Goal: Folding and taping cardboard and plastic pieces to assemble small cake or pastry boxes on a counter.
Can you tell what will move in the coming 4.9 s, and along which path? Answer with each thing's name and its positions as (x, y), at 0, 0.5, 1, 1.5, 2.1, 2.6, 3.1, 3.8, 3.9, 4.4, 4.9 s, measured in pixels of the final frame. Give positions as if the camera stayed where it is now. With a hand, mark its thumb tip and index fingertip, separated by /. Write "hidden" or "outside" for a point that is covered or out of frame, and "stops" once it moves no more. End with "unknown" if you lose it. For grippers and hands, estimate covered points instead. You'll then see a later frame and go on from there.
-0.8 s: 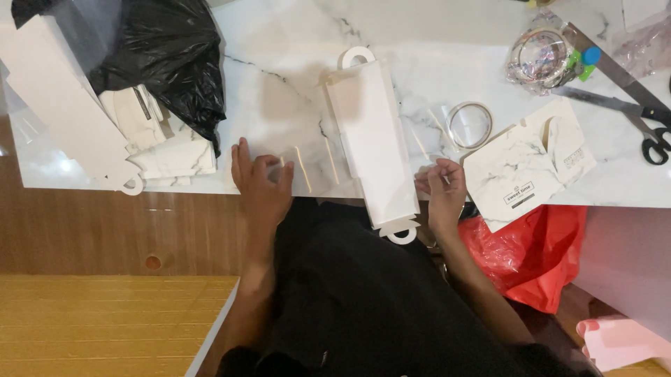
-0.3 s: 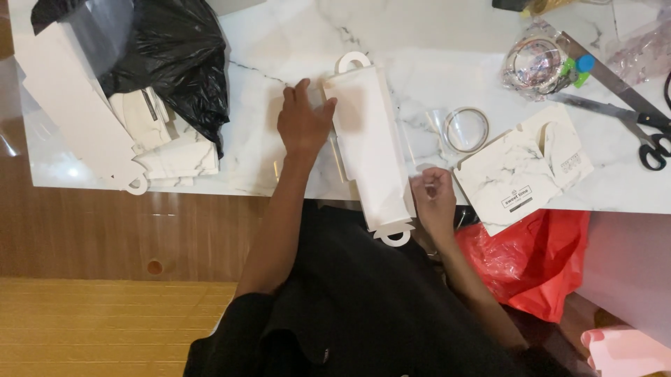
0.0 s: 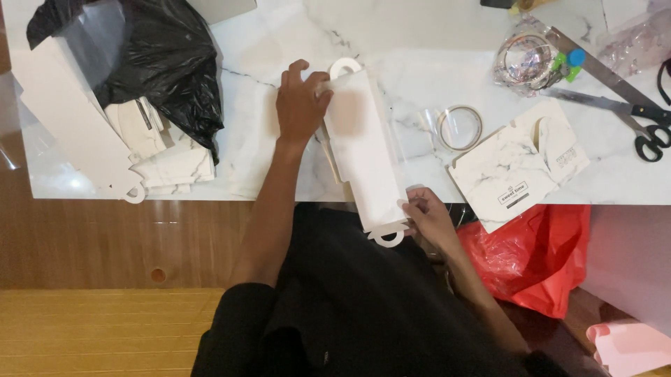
white cardboard cake box with clear plastic wrap: (365, 152) (359, 110) (355, 96) (352, 95) (350, 97) (348, 109) (335, 111) (329, 129) (330, 126) (329, 129) (334, 131)
left hand: (328, 96)/(326, 79) (313, 112)/(296, 61) (344, 118)/(331, 77) (339, 116)/(324, 78) (346, 106)/(342, 90) (346, 103)/(342, 100) (329, 106)/(326, 106) (323, 113)/(323, 112) (318, 114)/(319, 113) (323, 134)/(325, 130) (330, 132)/(331, 127)
right hand: (404, 206)/(405, 198) (413, 136)/(422, 108) (373, 109)/(382, 79) (376, 110)/(377, 79) (367, 110)/(369, 80) (394, 119)/(396, 116) (350, 132)/(365, 106) (345, 151)/(350, 144) (346, 155)/(356, 133) (353, 143)/(359, 137) (354, 146)/(355, 142)

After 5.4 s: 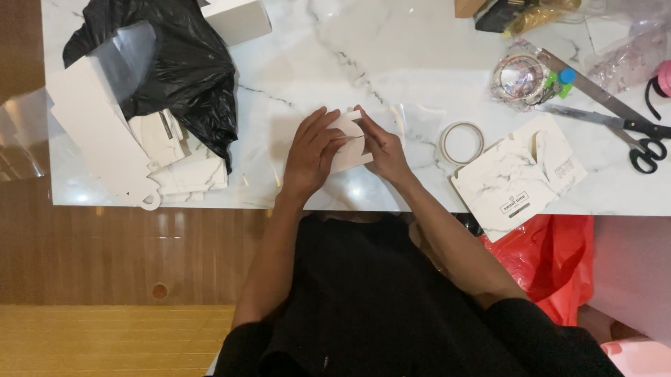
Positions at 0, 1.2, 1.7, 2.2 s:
left hand: (344, 140)/(343, 136) (351, 142)/(346, 138) (363, 143)/(361, 141) (362, 145)/(358, 140)
right hand: (366, 136)/(358, 110) (425, 121)/(447, 106) (374, 140)/(378, 132) (368, 151)/(363, 141)

